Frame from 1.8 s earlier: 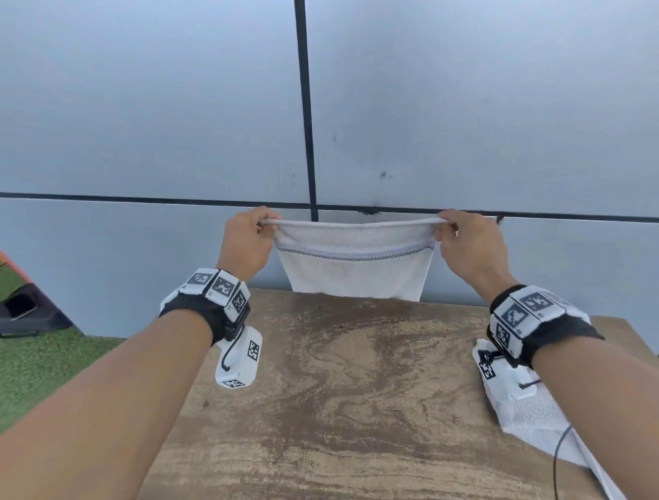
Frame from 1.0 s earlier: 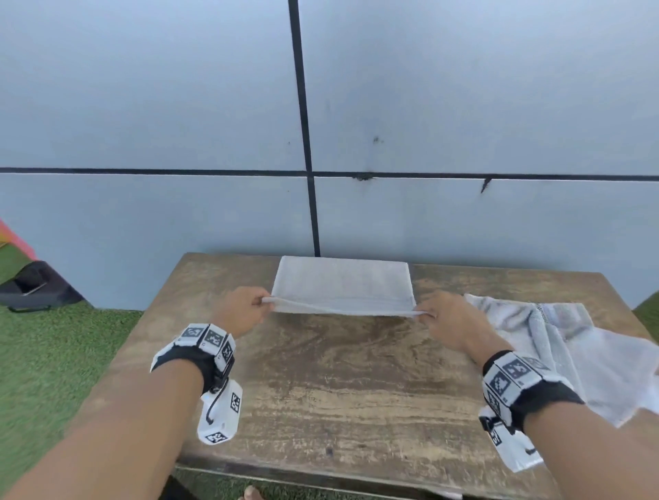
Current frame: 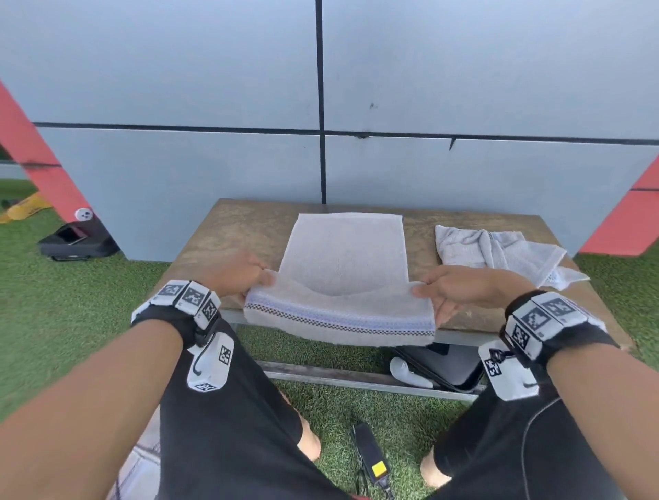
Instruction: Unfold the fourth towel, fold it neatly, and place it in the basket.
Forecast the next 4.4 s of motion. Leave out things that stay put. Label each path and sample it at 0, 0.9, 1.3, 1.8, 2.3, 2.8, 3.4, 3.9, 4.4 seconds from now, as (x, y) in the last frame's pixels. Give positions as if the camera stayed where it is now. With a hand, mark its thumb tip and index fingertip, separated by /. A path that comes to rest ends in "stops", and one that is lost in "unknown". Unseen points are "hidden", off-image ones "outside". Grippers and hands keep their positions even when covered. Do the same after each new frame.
white towel with checkered stripe: (343, 280) (347, 264) (347, 269) (349, 256) (348, 249) (351, 245) (353, 230) (350, 175) (348, 268)
left hand: (270, 281)/(275, 285) (302, 207)/(300, 209) (304, 219)/(303, 216) (301, 223)/(298, 217) (286, 209)/(279, 211) (286, 198)/(281, 202) (283, 164)/(290, 161) (271, 166)/(278, 164) (281, 264)/(281, 266)
right hand: (411, 290)/(405, 305) (408, 214)/(410, 223) (399, 223)/(399, 219) (400, 218)/(399, 208) (407, 213)/(414, 213) (419, 205)/(421, 205) (419, 174)/(425, 171) (425, 168)/(428, 161) (416, 272)/(420, 271)

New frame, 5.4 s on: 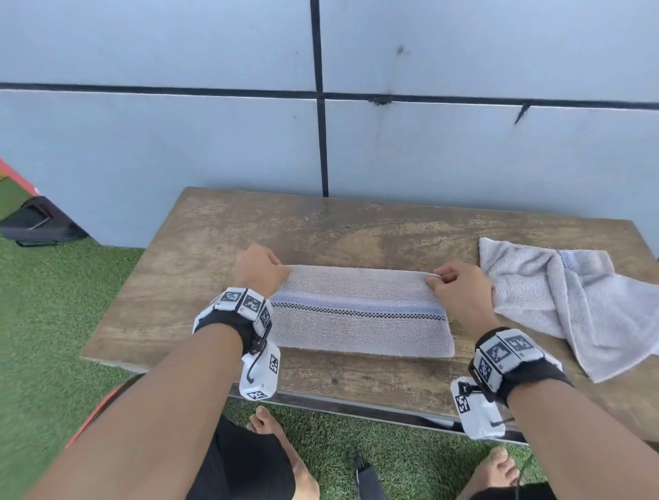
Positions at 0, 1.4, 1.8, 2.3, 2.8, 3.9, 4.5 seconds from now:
white towel with checkered stripe: (360, 310) (364, 374) (376, 236) (399, 277) (412, 286) (347, 312) (351, 312)
left hand: (286, 270)/(284, 275) (274, 322)/(260, 330) (242, 236)/(239, 236) (338, 308)/(338, 294) (336, 268)/(317, 275) (255, 326)/(248, 339) (319, 295)/(317, 275)
right hand: (430, 277)/(434, 276) (457, 330)/(460, 337) (483, 243)/(485, 235) (475, 315)/(468, 307) (478, 329)/(499, 351) (438, 324)/(466, 344) (388, 303)/(394, 279)

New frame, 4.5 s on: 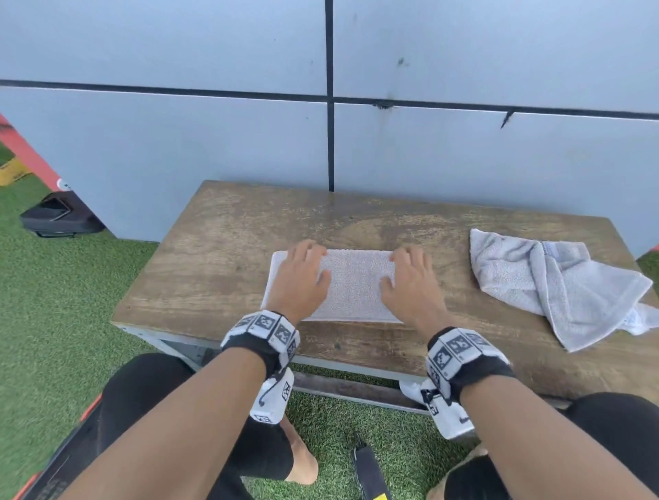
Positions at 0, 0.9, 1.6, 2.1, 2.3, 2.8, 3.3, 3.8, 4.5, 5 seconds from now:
white towel with checkered stripe: (353, 286) (351, 282) (353, 286) (346, 290) (349, 295) (365, 304) (371, 296) (352, 326) (358, 305) (357, 304)
left hand: (326, 269)/(324, 253) (353, 286)/(343, 255) (332, 289)/(306, 255) (323, 295)/(292, 265) (313, 296)/(294, 312) (297, 360)/(340, 319) (339, 307)/(335, 311) (323, 300)/(319, 320) (325, 260)/(321, 276) (333, 282)/(316, 271)
right hand: (387, 278)/(392, 258) (369, 280)/(375, 254) (402, 283)/(406, 257) (373, 305)/(373, 305) (384, 309)/(380, 298) (420, 350)/(395, 302) (392, 360)/(374, 324) (380, 335)/(375, 331) (385, 283)/(396, 300) (382, 282)/(391, 300)

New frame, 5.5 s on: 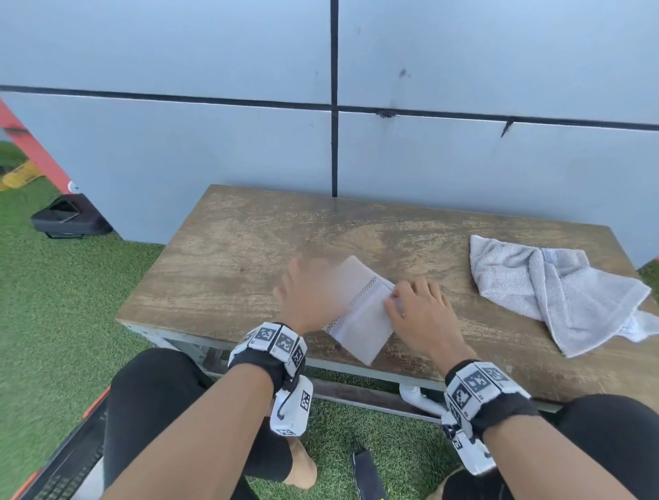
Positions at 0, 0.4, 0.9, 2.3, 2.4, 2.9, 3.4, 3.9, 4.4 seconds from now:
white towel with checkered stripe: (355, 308) (334, 304) (335, 307) stops
left hand: (346, 310)/(330, 270) (381, 343)/(363, 290) (365, 333)/(358, 301) (369, 336)/(365, 295) (366, 336)/(367, 301) (329, 302)/(325, 277) (324, 301)/(322, 275) (315, 303)/(315, 276) (309, 305)/(285, 286)
right hand: (389, 298)/(395, 299) (396, 317)/(384, 317) (375, 328)/(369, 316) (375, 309)/(371, 300) (360, 303)/(351, 287) (335, 314)/(342, 285) (334, 302)/(339, 273) (342, 303)/(351, 274) (346, 308)/(376, 282)

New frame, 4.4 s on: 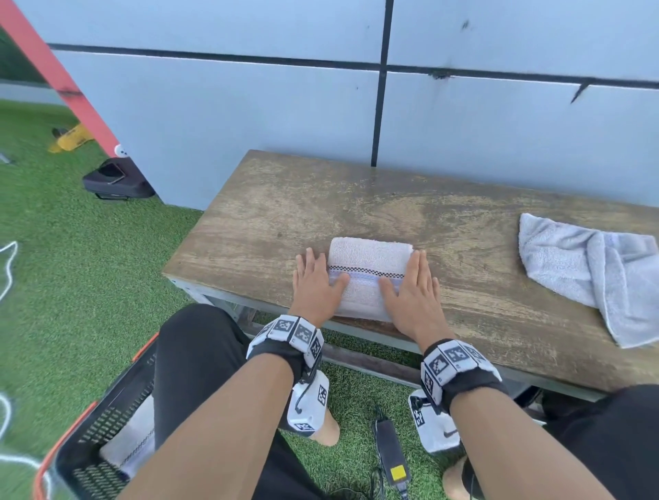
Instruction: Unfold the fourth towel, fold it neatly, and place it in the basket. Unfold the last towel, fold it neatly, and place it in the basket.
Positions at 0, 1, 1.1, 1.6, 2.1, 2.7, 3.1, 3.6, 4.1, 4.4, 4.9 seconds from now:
white towel with checkered stripe: (368, 277) outside outside (168, 400) (183, 381) (122, 379) hidden hidden hidden hidden hidden
white towel with checkered stripe: (597, 270) (597, 270) (597, 270) (597, 270) (597, 270) (597, 270) (597, 270) (625, 276) (622, 287) (547, 273) (455, 261)
left hand: (346, 272)/(321, 253) outside outside (156, 416)/(140, 419) (180, 400)/(174, 396) (110, 282)/(119, 286) (303, 215)/(301, 224) (491, 285)/(485, 287) (567, 266)/(550, 302) (480, 223)/(474, 236) (483, 307)/(481, 274)
right hand: (383, 278)/(415, 255) (61, 296)/(65, 245) (45, 338)/(49, 292) (175, 388)/(181, 364) (189, 365)/(187, 352) (93, 262)/(90, 274) (321, 212)/(315, 226) (574, 308)/(571, 286) (547, 293)/(535, 302) (585, 321)/(606, 297) (494, 301)/(484, 277)

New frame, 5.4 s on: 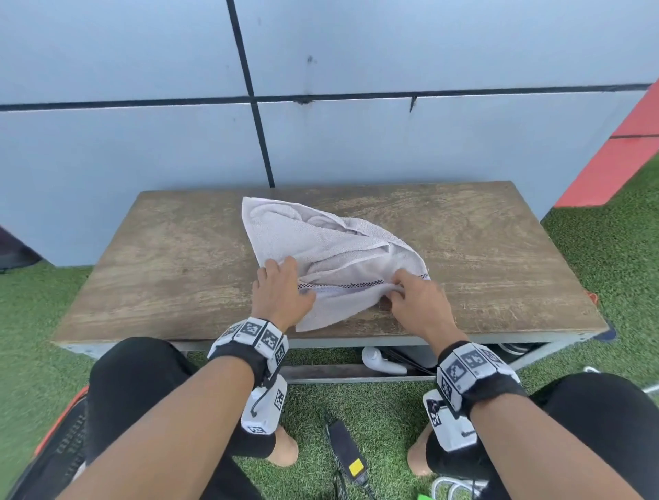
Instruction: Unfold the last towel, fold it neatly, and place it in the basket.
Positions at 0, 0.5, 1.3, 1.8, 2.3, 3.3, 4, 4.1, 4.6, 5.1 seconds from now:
white towel with checkered stripe: (332, 260) (323, 262) (330, 264) (321, 271) (326, 236) (287, 243) (315, 115) (313, 117) (317, 133) (316, 192)
left hand: (309, 287)/(295, 272) (312, 258)/(309, 268) (347, 243)/(341, 248) (348, 242)/(345, 220) (286, 222)/(288, 222) (292, 261)/(274, 269) (263, 92)/(257, 112) (267, 86)/(270, 98) (257, 132)/(258, 137) (259, 231)/(252, 240)
right hand: (393, 290)/(393, 290) (358, 294)/(367, 278) (369, 241)/(380, 217) (363, 254)/(359, 232) (426, 165)/(423, 172) (320, 256)/(332, 266) (381, 96)/(375, 102) (383, 92)/(374, 95) (387, 121)/(388, 134) (399, 225)/(400, 235)

